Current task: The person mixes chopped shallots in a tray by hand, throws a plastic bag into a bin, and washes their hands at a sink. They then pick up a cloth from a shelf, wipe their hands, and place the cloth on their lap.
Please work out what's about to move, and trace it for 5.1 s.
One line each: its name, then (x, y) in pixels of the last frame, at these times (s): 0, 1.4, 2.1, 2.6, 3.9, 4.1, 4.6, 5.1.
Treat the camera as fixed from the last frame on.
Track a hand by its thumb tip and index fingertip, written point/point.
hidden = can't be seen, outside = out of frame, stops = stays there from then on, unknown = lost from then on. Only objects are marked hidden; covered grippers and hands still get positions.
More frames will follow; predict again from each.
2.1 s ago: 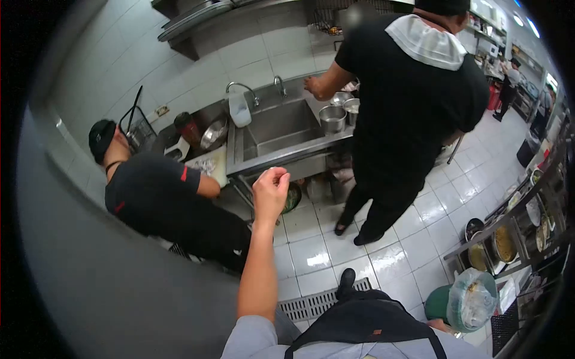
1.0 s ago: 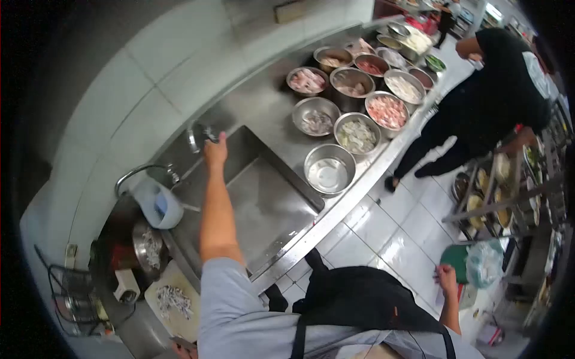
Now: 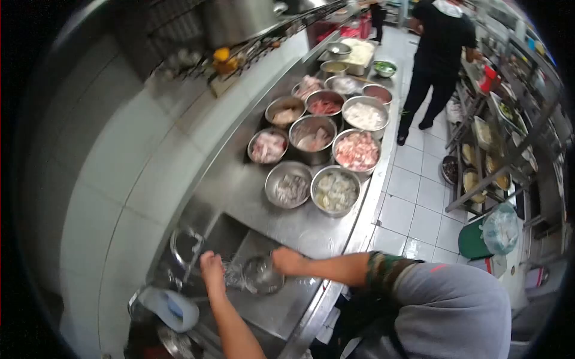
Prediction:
steel bowl of water: (263, 275) hidden (290, 297) (290, 297) (290, 297) (290, 297) (290, 297) hidden
left hand: (216, 255)/(216, 254) (199, 263)/(211, 255) (194, 266)/(197, 261) (205, 254)/(209, 254) (205, 283)/(209, 273) (203, 273)/(203, 267) (202, 245)/(194, 243) (318, 205)/(298, 189)
right hand: (279, 264)/(281, 264) (198, 275)/(202, 278) (201, 264)/(205, 272) (218, 285)/(216, 282) (192, 277)/(199, 279) (215, 287)/(215, 280) (412, 240)/(410, 233) (467, 336)/(465, 338)

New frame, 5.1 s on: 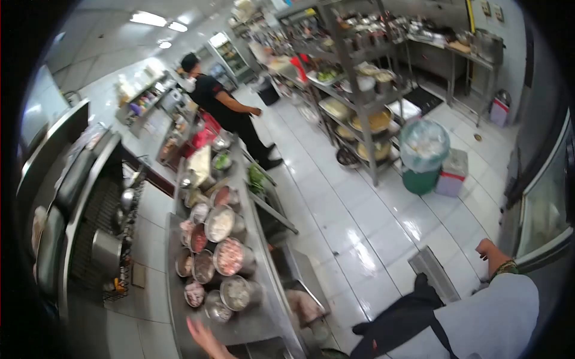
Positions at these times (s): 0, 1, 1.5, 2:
left hand: (199, 322)/(191, 319) (406, 219)/(402, 226) (456, 120)/(451, 121) unknown
right hand: (480, 250)/(480, 253) (530, 229)/(529, 230) (521, 129)/(521, 130) unknown

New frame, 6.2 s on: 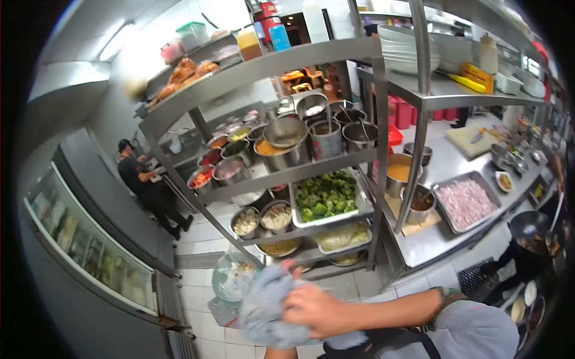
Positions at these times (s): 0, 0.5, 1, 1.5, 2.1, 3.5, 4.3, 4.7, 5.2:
grey cloth: (270, 307) (274, 316) outside outside outside outside (428, 227) (430, 249) (443, 281)
left hand: (297, 273)/(294, 264) (316, 330)/(315, 315) outside/(315, 358) outside/(266, 357) outside outside/(247, 349) (308, 333)/(305, 320) (283, 352)/(280, 342) (282, 336)/(279, 329)
right hand: (297, 332)/(293, 318) (290, 321)/(300, 314) outside outside outside outside (427, 239)/(435, 230) (435, 257)/(439, 245) (445, 287)/(448, 284)

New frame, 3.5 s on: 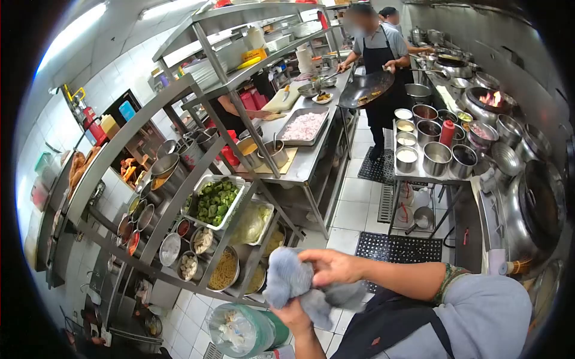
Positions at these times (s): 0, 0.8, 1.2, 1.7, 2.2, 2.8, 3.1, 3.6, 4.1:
grey cloth: (295, 283) (292, 154) (305, 161) (336, 168) (334, 121) (300, 215) (307, 201) (302, 209) (278, 218)
left hand: (293, 292)/(276, 284) (302, 262)/(290, 260) (315, 299)/(305, 300) (303, 305)/(297, 306) (339, 286)/(332, 292) (318, 218)/(310, 216) (321, 203)/(312, 200) (279, 216)/(285, 211) (250, 216)/(254, 206)
right hand: (311, 281)/(292, 261) (298, 159)/(297, 152) (313, 161)/(308, 154) (341, 168)/(341, 166) (332, 121)/(332, 122) (313, 209)/(303, 207) (306, 198)/(306, 198) (309, 186)/(283, 190) (304, 163)/(286, 183)

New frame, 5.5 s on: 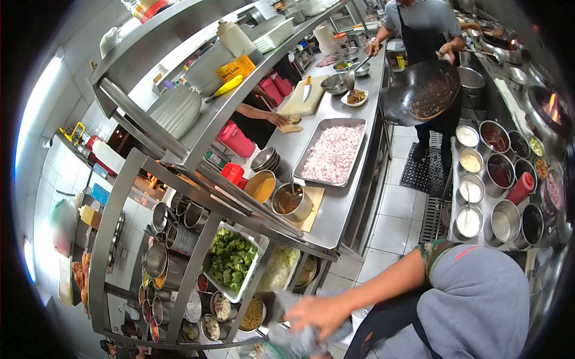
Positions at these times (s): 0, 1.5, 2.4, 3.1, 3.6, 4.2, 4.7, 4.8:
grey cloth: (301, 332) (279, 320) (309, 333) (345, 340) (335, 314) (368, 313) (333, 300) (337, 295)
left hand: (317, 310)/(316, 304) (267, 336)/(269, 312) (282, 339)/(276, 338) (339, 353)/(329, 347) (343, 334)/(353, 317) (323, 339)/(333, 331) (280, 339)/(287, 336) (277, 332)/(283, 331)
right hand: (319, 334)/(297, 325) (290, 313)/(276, 339) (336, 329)/(331, 319) (359, 336)/(359, 326) (379, 298)/(375, 300) (372, 276)/(370, 279) (346, 236)/(345, 237) (343, 232)/(346, 229)

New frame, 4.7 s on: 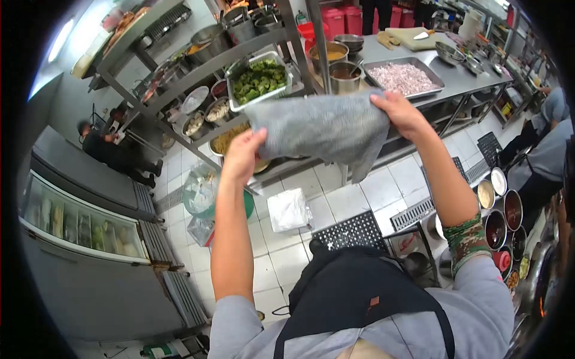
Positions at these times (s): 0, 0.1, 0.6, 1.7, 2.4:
grey cloth: (322, 130) (325, 136) (322, 128) (324, 245) (324, 207)
left hand: (253, 126)/(260, 130) (254, 127)/(258, 133) (255, 117)/(257, 107) (265, 246)/(264, 243) (296, 201)/(289, 197)
right hand: (375, 94)/(371, 101) (374, 94)/(376, 100) (382, 81)/(374, 61) (375, 221)/(376, 219) (355, 200)/(353, 197)

